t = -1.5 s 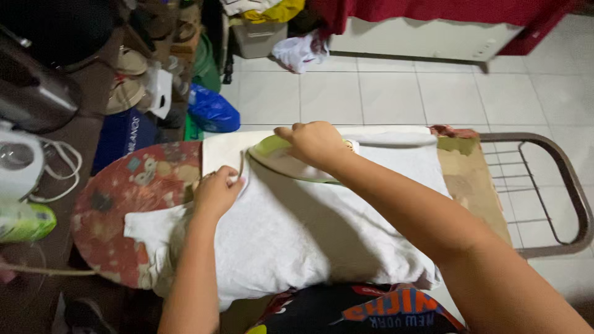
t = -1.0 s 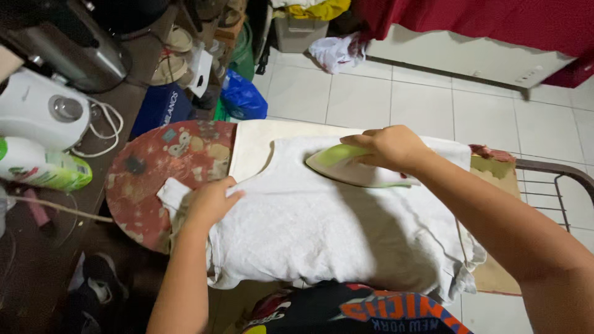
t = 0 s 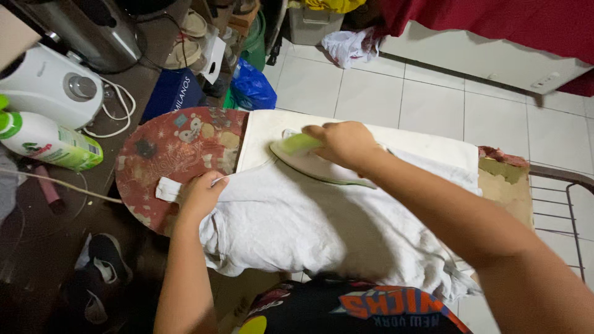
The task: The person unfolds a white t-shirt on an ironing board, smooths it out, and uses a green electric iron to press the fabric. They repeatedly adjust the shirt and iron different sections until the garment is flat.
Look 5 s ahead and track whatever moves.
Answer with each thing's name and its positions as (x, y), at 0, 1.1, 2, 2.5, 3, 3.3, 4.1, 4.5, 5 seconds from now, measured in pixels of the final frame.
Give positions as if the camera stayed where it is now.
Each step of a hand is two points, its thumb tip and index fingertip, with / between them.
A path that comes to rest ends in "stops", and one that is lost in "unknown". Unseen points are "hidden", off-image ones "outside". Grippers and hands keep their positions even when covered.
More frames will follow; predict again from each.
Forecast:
green and white electric iron: (320, 160) (281, 191) (241, 201) (321, 180) (322, 170) (320, 161) (374, 168) (396, 149) (440, 148)
white sleeveless shirt: (320, 221) (327, 223) (322, 219) (314, 223) (320, 219) (323, 220) (323, 208) (330, 199) (331, 195)
left hand: (228, 179)/(223, 180) (195, 201)/(186, 189) (148, 183)/(147, 187) (147, 186)/(143, 189) (240, 173)/(237, 166) (265, 167)/(259, 164) (292, 138)/(290, 124) (300, 132)/(294, 130) (298, 133)/(292, 130)
right hand: (318, 155)/(308, 134) (287, 187)/(271, 174) (242, 194)/(226, 184) (324, 177)/(312, 148) (320, 156)/(312, 132) (318, 150)/(322, 128) (371, 156)/(376, 133) (399, 135)/(404, 120) (440, 132)/(452, 120)

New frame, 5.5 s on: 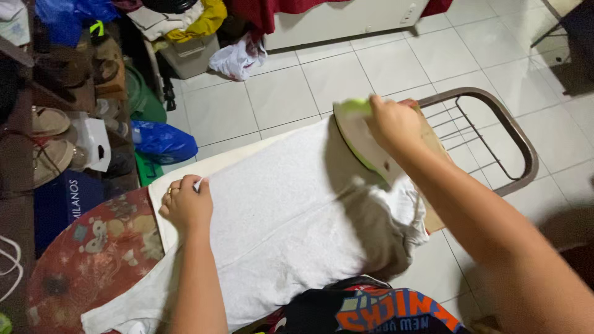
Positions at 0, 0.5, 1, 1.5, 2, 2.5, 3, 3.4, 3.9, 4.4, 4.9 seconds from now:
green and white electric iron: (369, 139) (391, 148) (401, 148) (496, 156) (472, 148) (481, 148) stops
white sleeveless shirt: (283, 218) (287, 214) (305, 216) (316, 210) (316, 210) (297, 224) (290, 224) (289, 203) (278, 218) (278, 223) (272, 224)
left hand: (206, 182)/(198, 181) (204, 184)/(197, 180) (313, 167)/(315, 147) (313, 169)/(312, 149) (310, 171)/(310, 151) (266, 176)/(262, 156) (197, 196)/(188, 193) (155, 172)/(147, 168) (219, 154)/(200, 134) (219, 153)/(203, 133) (185, 230)/(162, 211)
right hand: (369, 119)/(377, 105) (388, 132)/(397, 115) (397, 133)/(406, 118) (495, 139)/(509, 119) (463, 134)/(473, 115) (332, 135)/(326, 122) (367, 112)/(362, 105) (393, 74)/(385, 75) (328, 112)/(345, 80) (316, 134)/(314, 112) (263, 193)/(256, 174)

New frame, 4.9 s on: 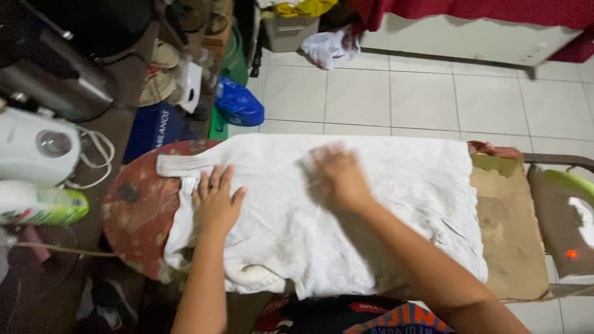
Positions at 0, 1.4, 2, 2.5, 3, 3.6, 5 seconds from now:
white sleeveless shirt: (320, 213) (321, 201) (314, 193) (319, 200) (312, 200) (329, 208) (324, 205)
left hand: (244, 191)/(231, 168) (340, 197)/(333, 171) (403, 280)/(409, 246) (438, 332)/(434, 322) (451, 326)/(459, 319) (303, 201)/(291, 176) (355, 179)/(353, 155)
right hand: (322, 182)/(321, 163) (421, 187)/(436, 163) (440, 180)/(433, 162) (437, 186)/(429, 169) (435, 185)/(429, 169) (347, 195)/(350, 165) (386, 164)/(400, 138)

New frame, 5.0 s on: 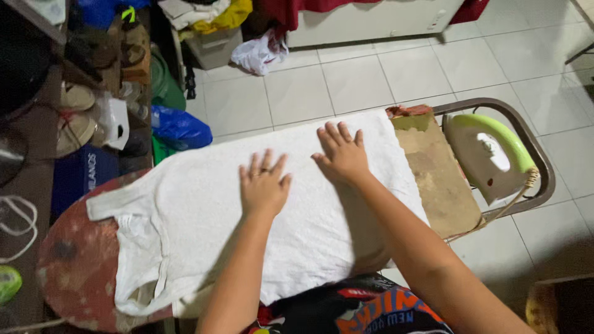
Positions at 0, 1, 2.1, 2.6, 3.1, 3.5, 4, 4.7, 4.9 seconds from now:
green and white electric iron: (489, 156) (481, 158) (104, 303) (67, 281) (75, 291) (102, 286) (99, 246) (154, 218) (209, 246)
white sleeveless shirt: (269, 209) (269, 201) (288, 197) (274, 205) (275, 203) (272, 201) stops
left hand: (289, 177)/(282, 154) (221, 186)/(212, 167) (163, 217)/(150, 212) (159, 222)/(148, 216) (157, 221)/(147, 218) (154, 223)/(152, 216) (164, 222)/(160, 220) stops
right hand: (314, 156)/(322, 129) (482, 140)/(491, 122) (200, 216)/(179, 190) (157, 206)/(143, 185) (187, 211)/(170, 188) (207, 213)/(193, 189) (203, 175)/(184, 151) (230, 153)/(222, 132) (275, 190)/(266, 166)

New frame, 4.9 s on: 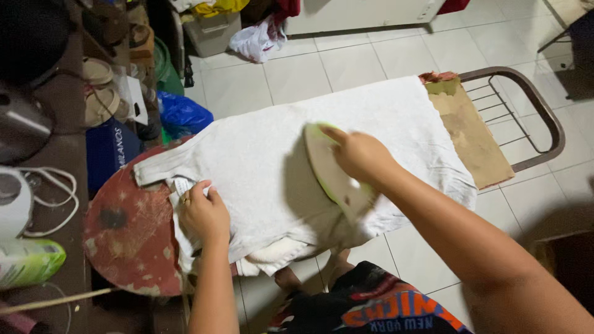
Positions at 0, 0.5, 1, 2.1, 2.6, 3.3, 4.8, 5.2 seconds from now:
green and white electric iron: (341, 169) (334, 136) (357, 138) (412, 145) (414, 130) (440, 132) (373, 163) (281, 200)
white sleeveless shirt: (306, 172) (306, 173) (302, 173) (302, 173) (302, 173) (302, 173) (293, 175) (312, 174)
left hand: (213, 188)/(207, 183) (210, 189)/(205, 184) (228, 183)/(215, 171) (298, 159)/(282, 135) (296, 161)/(281, 137) (293, 164)/(278, 140) (209, 209)/(181, 206) (211, 231)/(198, 226)
right hand: (334, 149)/(323, 127) (336, 112)/(322, 92) (354, 113)/(343, 95) (412, 126)/(400, 104) (418, 110)/(406, 90) (442, 115)/(429, 88) (385, 163)/(354, 149) (288, 201)/(257, 188)

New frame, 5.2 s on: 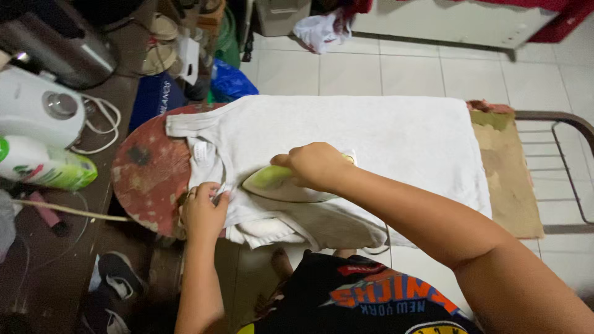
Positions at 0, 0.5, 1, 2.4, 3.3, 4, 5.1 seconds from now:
green and white electric iron: (295, 181) (315, 187) (295, 196) (298, 192) (255, 169) (276, 162) (270, 156)
left hand: (226, 194)/(217, 186) (209, 215)/(204, 211) (189, 209)/(179, 210) (169, 203)/(166, 204) (190, 203)/(182, 204) (226, 154)/(218, 153) (226, 163)/(224, 145)
right hand: (301, 183)/(276, 164) (326, 184)/(298, 167) (308, 196)/(277, 178) (305, 185)/(289, 166) (255, 152)/(235, 134) (267, 144)/(249, 120) (250, 138)/(240, 119)

